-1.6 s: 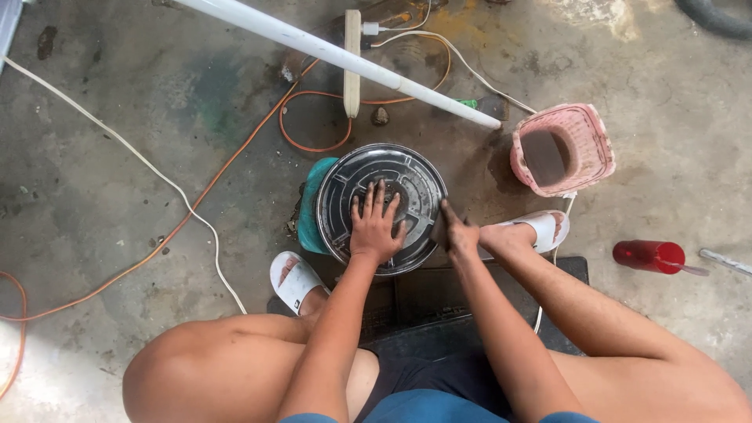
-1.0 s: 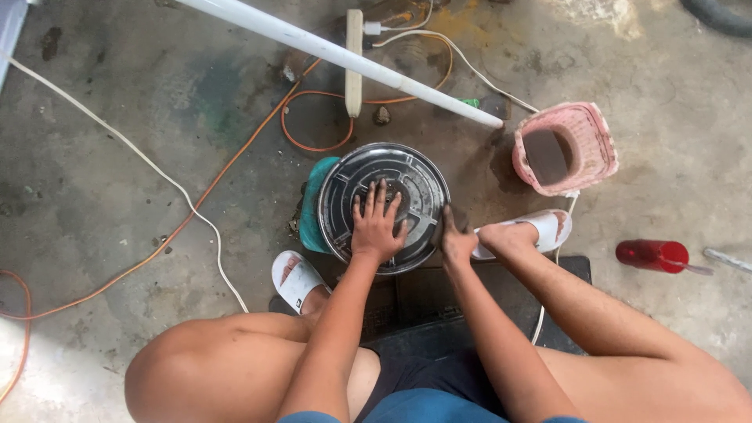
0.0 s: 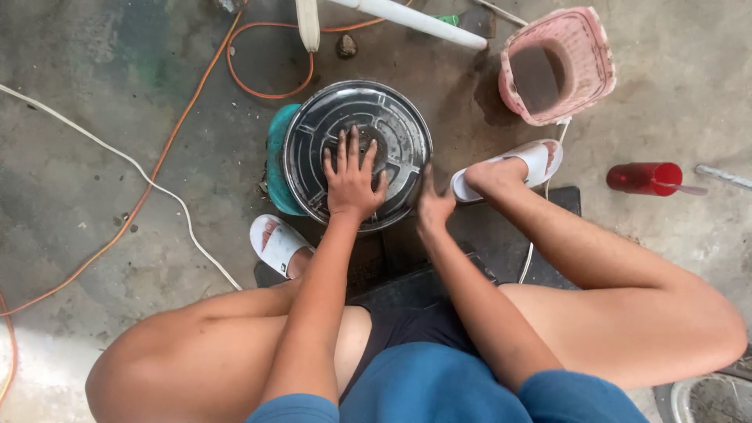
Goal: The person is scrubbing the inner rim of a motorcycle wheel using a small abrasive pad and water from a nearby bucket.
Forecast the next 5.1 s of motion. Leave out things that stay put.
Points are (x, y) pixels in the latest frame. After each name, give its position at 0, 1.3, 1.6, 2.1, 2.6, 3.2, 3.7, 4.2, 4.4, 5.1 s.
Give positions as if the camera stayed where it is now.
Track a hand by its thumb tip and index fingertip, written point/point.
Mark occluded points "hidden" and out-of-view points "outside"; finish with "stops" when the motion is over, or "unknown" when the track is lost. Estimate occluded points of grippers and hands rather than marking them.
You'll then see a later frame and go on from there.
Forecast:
small dark abrasive pad: (423, 188) (428, 169) (434, 158) (437, 151) (436, 166) (435, 169) (434, 148) (436, 158) (436, 164) (430, 171)
right hand: (427, 165)/(439, 173) (444, 149)/(440, 159) (425, 145)/(441, 152) (420, 143)/(433, 145) (422, 159)/(434, 162) (425, 157)/(435, 163) (424, 146)/(436, 143) (424, 158)/(439, 146) (425, 160)/(437, 156) (424, 169)/(423, 164)

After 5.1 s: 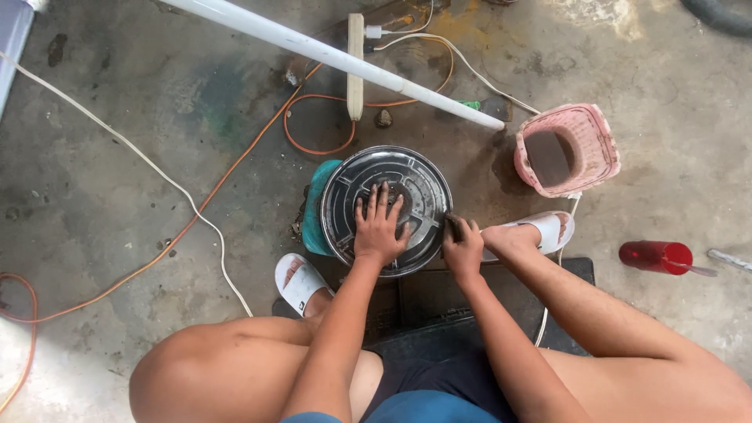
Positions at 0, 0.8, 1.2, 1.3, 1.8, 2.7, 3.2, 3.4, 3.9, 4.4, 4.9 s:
small dark abrasive pad: (454, 227) (453, 229) (453, 231) (451, 217) (451, 218) (450, 231) (444, 247) (448, 236) (450, 242) stops
right hand: (448, 225)/(447, 221) (444, 228)/(448, 228) (443, 226)/(448, 223) (443, 218)/(449, 215) (444, 218)/(450, 217) (444, 231)/(452, 231) (437, 245)/(445, 247) (442, 232)/(449, 234) (442, 240)/(449, 240) stops

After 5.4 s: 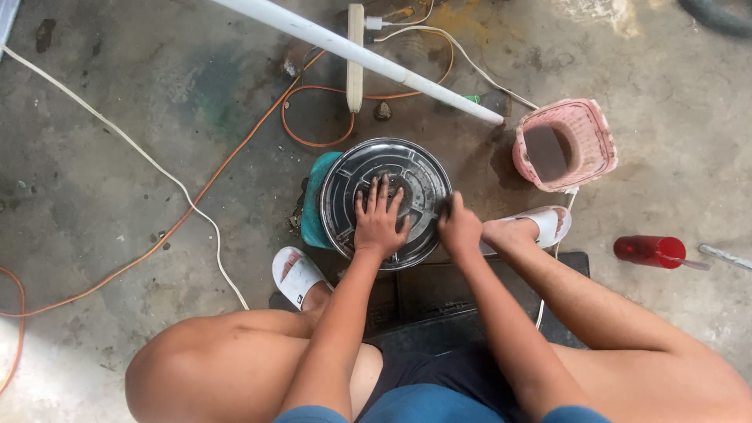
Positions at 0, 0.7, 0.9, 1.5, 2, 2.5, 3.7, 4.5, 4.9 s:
small dark abrasive pad: (447, 207) (444, 222) (446, 210) (446, 217) (446, 218) (447, 219) (447, 223) (446, 226) (448, 215)
right hand: (444, 212)/(452, 203) (441, 222)/(446, 220) (444, 210)/(449, 210) (443, 220)/(450, 217) (442, 220)/(449, 216) (443, 221)/(451, 217) (443, 225)/(449, 222) (442, 232)/(451, 217) (443, 222)/(454, 205)

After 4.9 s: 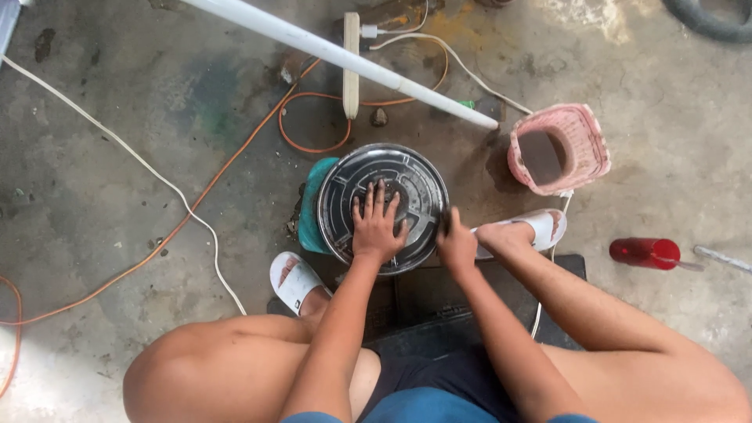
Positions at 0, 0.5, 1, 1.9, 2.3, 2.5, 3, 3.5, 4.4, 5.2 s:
small dark abrasive pad: (445, 221) (445, 223) (444, 230) (440, 205) (438, 233) (431, 250) (431, 235) (427, 242) (428, 244) (432, 231)
right hand: (440, 228)/(450, 212) (441, 226)/(450, 215) (439, 230)/(445, 226) (439, 212)/(442, 196) (431, 238)/(441, 218) (421, 259)/(437, 232) (416, 246)/(439, 219) (419, 253)/(436, 229) (419, 256)/(433, 229) (426, 248)/(437, 223)

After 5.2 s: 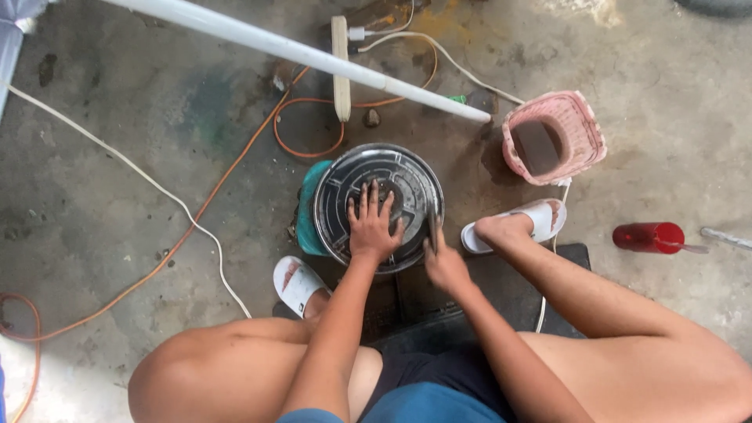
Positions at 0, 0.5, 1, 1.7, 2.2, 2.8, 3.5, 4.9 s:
small dark abrasive pad: (432, 228) (431, 235) (429, 241) (428, 245) (432, 229) (432, 229) (433, 230) (426, 247)
right hand: (427, 244)/(437, 219) (425, 247)/(437, 223) (422, 255)/(435, 229) (419, 259)/(434, 234) (425, 242)/(439, 218) (424, 238)/(438, 212) (427, 241)/(440, 218) (410, 262)/(436, 233)

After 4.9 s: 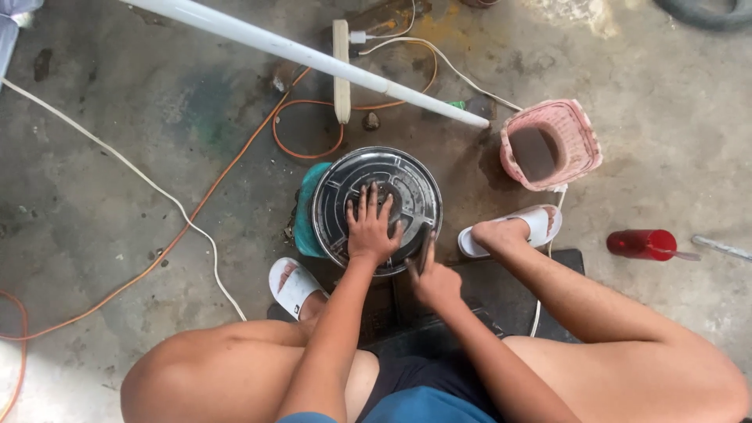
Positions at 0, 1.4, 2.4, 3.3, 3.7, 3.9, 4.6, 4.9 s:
small dark abrasive pad: (423, 249) (424, 237) (427, 226) (424, 239) (424, 227) (423, 240) (429, 231) (427, 237)
right hand: (406, 264)/(432, 235) (414, 252)/(437, 226) (432, 253)/(439, 215) (424, 268)/(436, 228) (436, 255)/(437, 218) (436, 265)/(434, 229) (439, 257)/(437, 223) (440, 259)/(437, 227)

